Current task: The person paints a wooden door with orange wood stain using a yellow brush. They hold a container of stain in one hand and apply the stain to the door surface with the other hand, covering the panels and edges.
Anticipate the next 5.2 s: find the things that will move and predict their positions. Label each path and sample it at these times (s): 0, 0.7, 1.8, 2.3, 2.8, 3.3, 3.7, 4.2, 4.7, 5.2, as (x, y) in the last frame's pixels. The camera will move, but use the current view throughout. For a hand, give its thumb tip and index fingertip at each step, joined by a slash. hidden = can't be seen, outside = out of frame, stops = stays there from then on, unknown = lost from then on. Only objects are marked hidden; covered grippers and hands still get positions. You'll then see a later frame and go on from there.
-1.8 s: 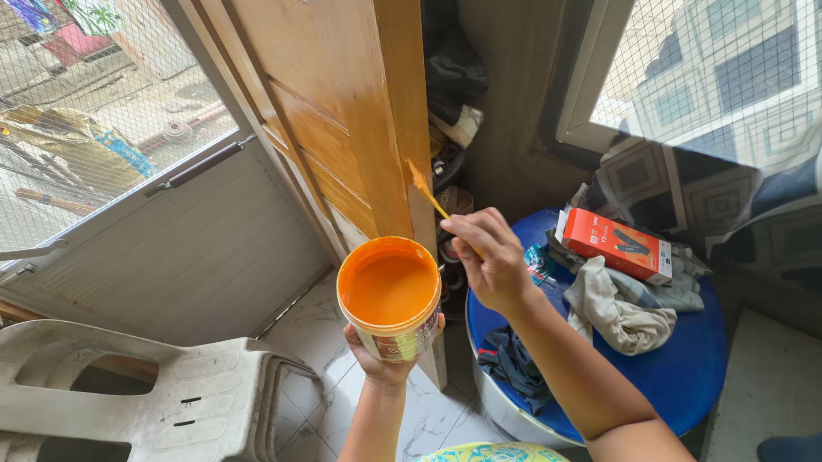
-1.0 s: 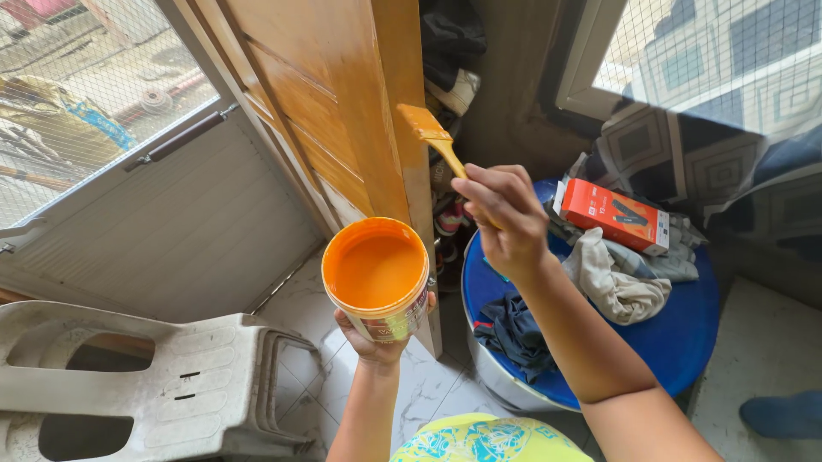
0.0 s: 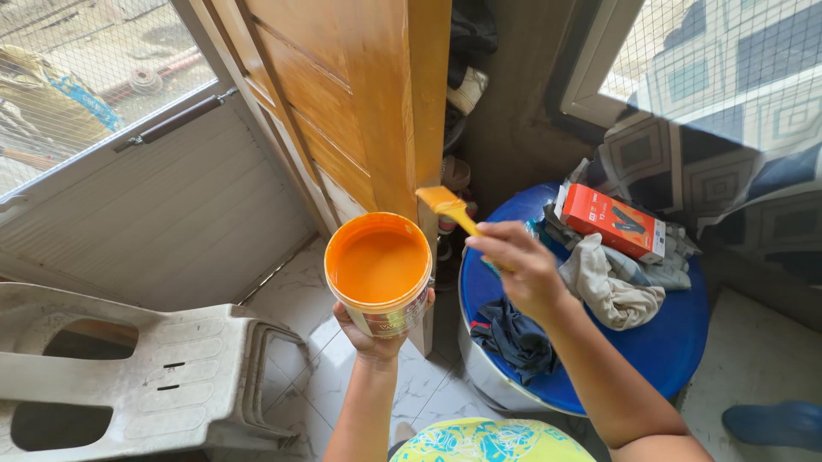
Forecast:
tub of orange wood stain: (379, 273) (336, 266) (326, 290) (316, 289) (316, 285) (315, 283) (317, 285) (314, 281) (307, 277) (300, 283)
yellow paintbrush: (462, 219) (372, 185) (333, 204) (354, 252) (352, 279) (344, 279) (277, 112) (246, 118) (333, 261) (368, 274)
left hand: (337, 300)/(370, 256) (286, 274)/(338, 247) (286, 285)/(326, 275) (276, 288)/(317, 272) (277, 283)/(318, 268) (272, 281)/(316, 265) (278, 279)/(322, 266) (276, 275)/(319, 262) (265, 274)/(310, 258) (268, 264)/(310, 254)
right hand: (488, 256)/(472, 240) (373, 226)/(357, 220) (342, 246)/(318, 237) (358, 292)/(336, 281) (349, 306)/(337, 295) (342, 304)/(331, 292) (306, 170)/(268, 160) (282, 184)/(242, 175) (337, 292)/(318, 278) (368, 305)/(354, 295)

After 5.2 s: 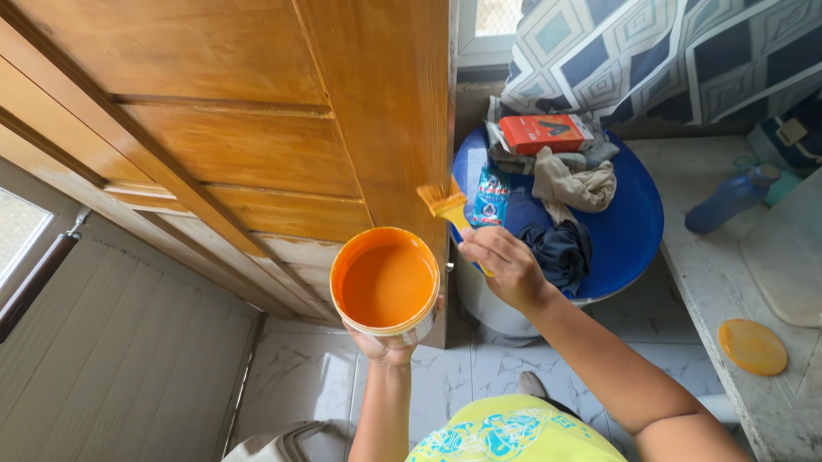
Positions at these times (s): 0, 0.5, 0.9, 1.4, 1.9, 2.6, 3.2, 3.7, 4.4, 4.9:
tub of orange wood stain: (385, 286) (393, 279) (414, 272) (444, 259) (484, 251) (498, 252) (491, 256) (466, 256) (437, 268) (436, 265)
yellow paintbrush: (457, 219) (464, 197) (507, 168) (510, 159) (528, 93) (526, 76) (508, 142) (497, 188) (504, 174) (487, 178)
left hand: (337, 292)/(375, 250) (349, 291)/(391, 248) (376, 288)/(406, 239) (408, 283)/(423, 230) (451, 282)/(452, 223) (466, 282)/(467, 225) (461, 285)/(465, 227) (436, 286)/(439, 231) (413, 309)/(410, 261) (412, 303)/(404, 244)
right hand: (475, 251)/(463, 244) (481, 231)/(476, 223) (530, 201)/(537, 194) (540, 180)/(539, 171) (580, 100)/(559, 94) (572, 102)/(548, 96) (549, 156)/(531, 150) (520, 194)/(510, 193) (536, 192)/(527, 181) (517, 222)/(511, 199)

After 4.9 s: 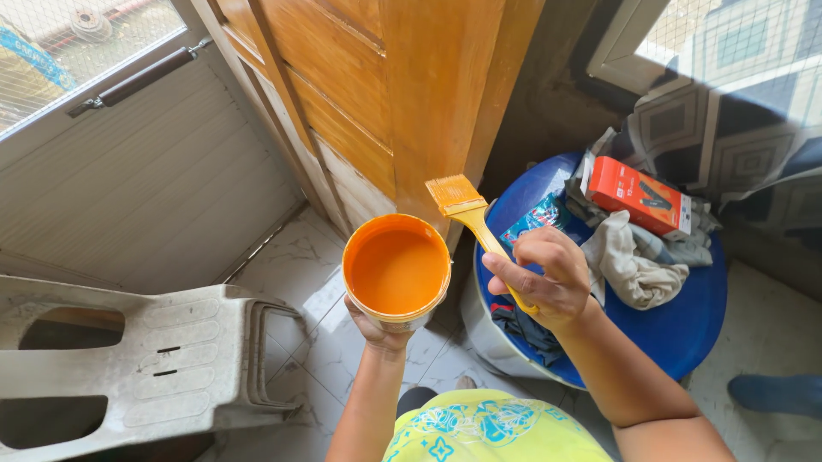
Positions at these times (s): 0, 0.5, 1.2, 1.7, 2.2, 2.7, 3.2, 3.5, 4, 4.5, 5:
tub of orange wood stain: (397, 272) (378, 261) (359, 262) (348, 259) (347, 261) (342, 260) (344, 264) (343, 266) (325, 260) (344, 251) (394, 243)
yellow paintbrush: (477, 225) (434, 198) (412, 241) (419, 251) (417, 255) (402, 279) (395, 251) (404, 228) (408, 226) (519, 111) outside
left hand: (349, 293)/(383, 235) (329, 267)/(362, 245) (311, 262)/(347, 245) (301, 267)/(340, 242) (303, 267)/(341, 243) (297, 267)/(334, 243) (299, 268)/(336, 246) (298, 268)/(335, 247) (276, 260)/(329, 237) (281, 253)/(350, 229) (339, 250)/(396, 229)
right hand: (479, 285)/(485, 260) (430, 242)/(417, 229) (406, 276)/(395, 259) (409, 277)/(404, 267) (406, 287)/(399, 276) (403, 298)/(395, 288) (400, 272)/(398, 270) (410, 233)/(404, 227) (412, 233)/(418, 234) (559, 162)/(559, 134) unknown

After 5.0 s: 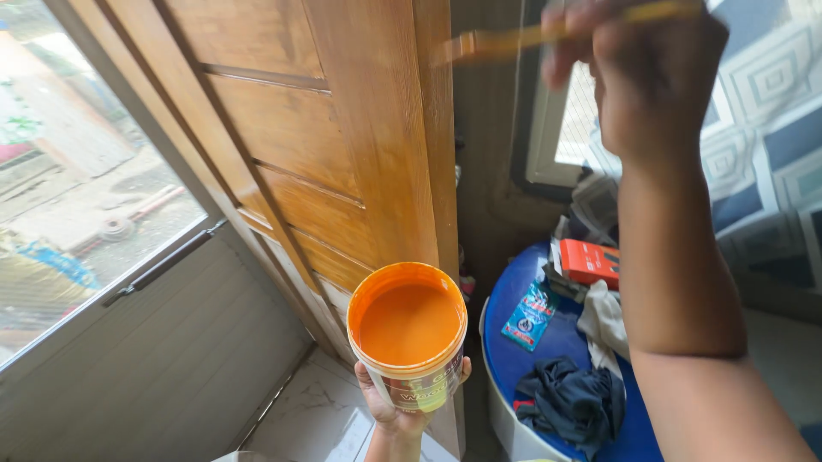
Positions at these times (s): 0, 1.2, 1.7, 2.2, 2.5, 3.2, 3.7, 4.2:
tub of orange wood stain: (408, 334) (434, 324) (429, 315) (427, 295) (422, 294) (414, 276) (419, 252) (412, 246)
yellow paintbrush: (533, 36) (467, 169) outside outside outside outside outside outside
left hand: (364, 347)/(408, 321) (389, 358)/(426, 302) (383, 344)/(424, 293) (376, 324)/(431, 267) (375, 325)/(420, 269) (368, 310)/(411, 251) (371, 292)/(415, 231) (365, 290)/(413, 225)
right hand: (607, 40)/(573, 43) (472, 160)/(467, 159) outside outside outside unknown

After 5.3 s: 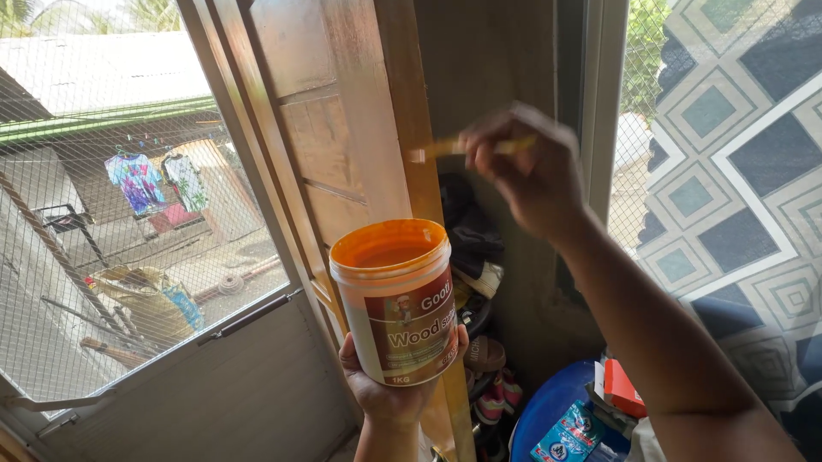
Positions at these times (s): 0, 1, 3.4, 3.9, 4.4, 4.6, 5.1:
tub of orange wood stain: (396, 302) (394, 325) (384, 336) (386, 335) (379, 335) (382, 337) (372, 343)
yellow paintbrush: (460, 146) (466, 205) (432, 77) (477, 37) (450, 145) (440, 185) (464, 283)
left hand: (356, 332)/(397, 288) (354, 353)/(401, 309) (341, 365)/(385, 316) (344, 362)/(391, 319) (336, 362)/(385, 320) (338, 362)/(390, 321) (326, 375)/(373, 330)
right hand: (474, 147)/(472, 145) (489, 209)/(485, 209) (444, 105)/(445, 111) (461, 46)/(460, 59) (467, 48)/(461, 66) (441, 179)/(447, 181) (467, 316)/(473, 309)

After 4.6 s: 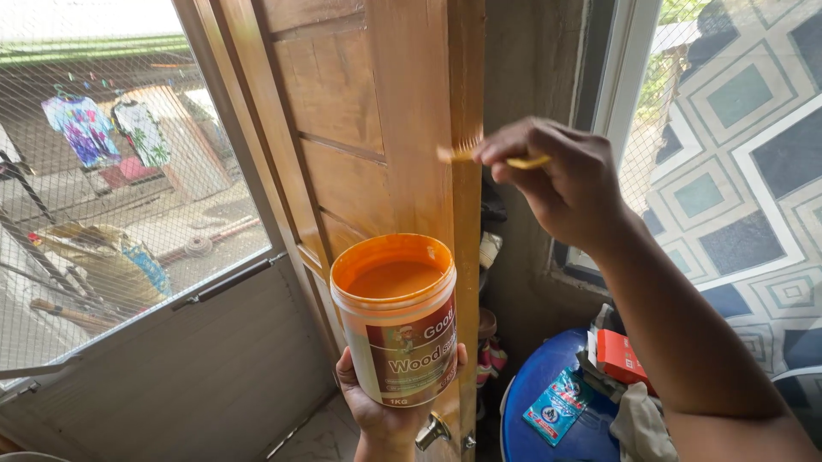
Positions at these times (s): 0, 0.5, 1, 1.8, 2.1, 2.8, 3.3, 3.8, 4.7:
tub of orange wood stain: (396, 320) (385, 326) (384, 349) (414, 379) (417, 404) (417, 438) stops
yellow paintbrush: (483, 154) (491, 264) (500, 300) (526, 365) (508, 393) (507, 367) (494, 361) (488, 360) (498, 384)
left hand: (350, 347)/(403, 302) (338, 361)/(386, 313) (348, 371)/(401, 330) (393, 397)/(439, 360) (399, 421)/(442, 379) (386, 434)/(421, 404) stops
right hand: (486, 147)/(491, 150) (494, 299)/(501, 292) (512, 339)/(514, 332) (549, 392)/(548, 393) (522, 411)/(521, 412) (520, 370)/(513, 372) (509, 365)/(502, 369) (504, 360)/(497, 364) (511, 375)/(506, 384)

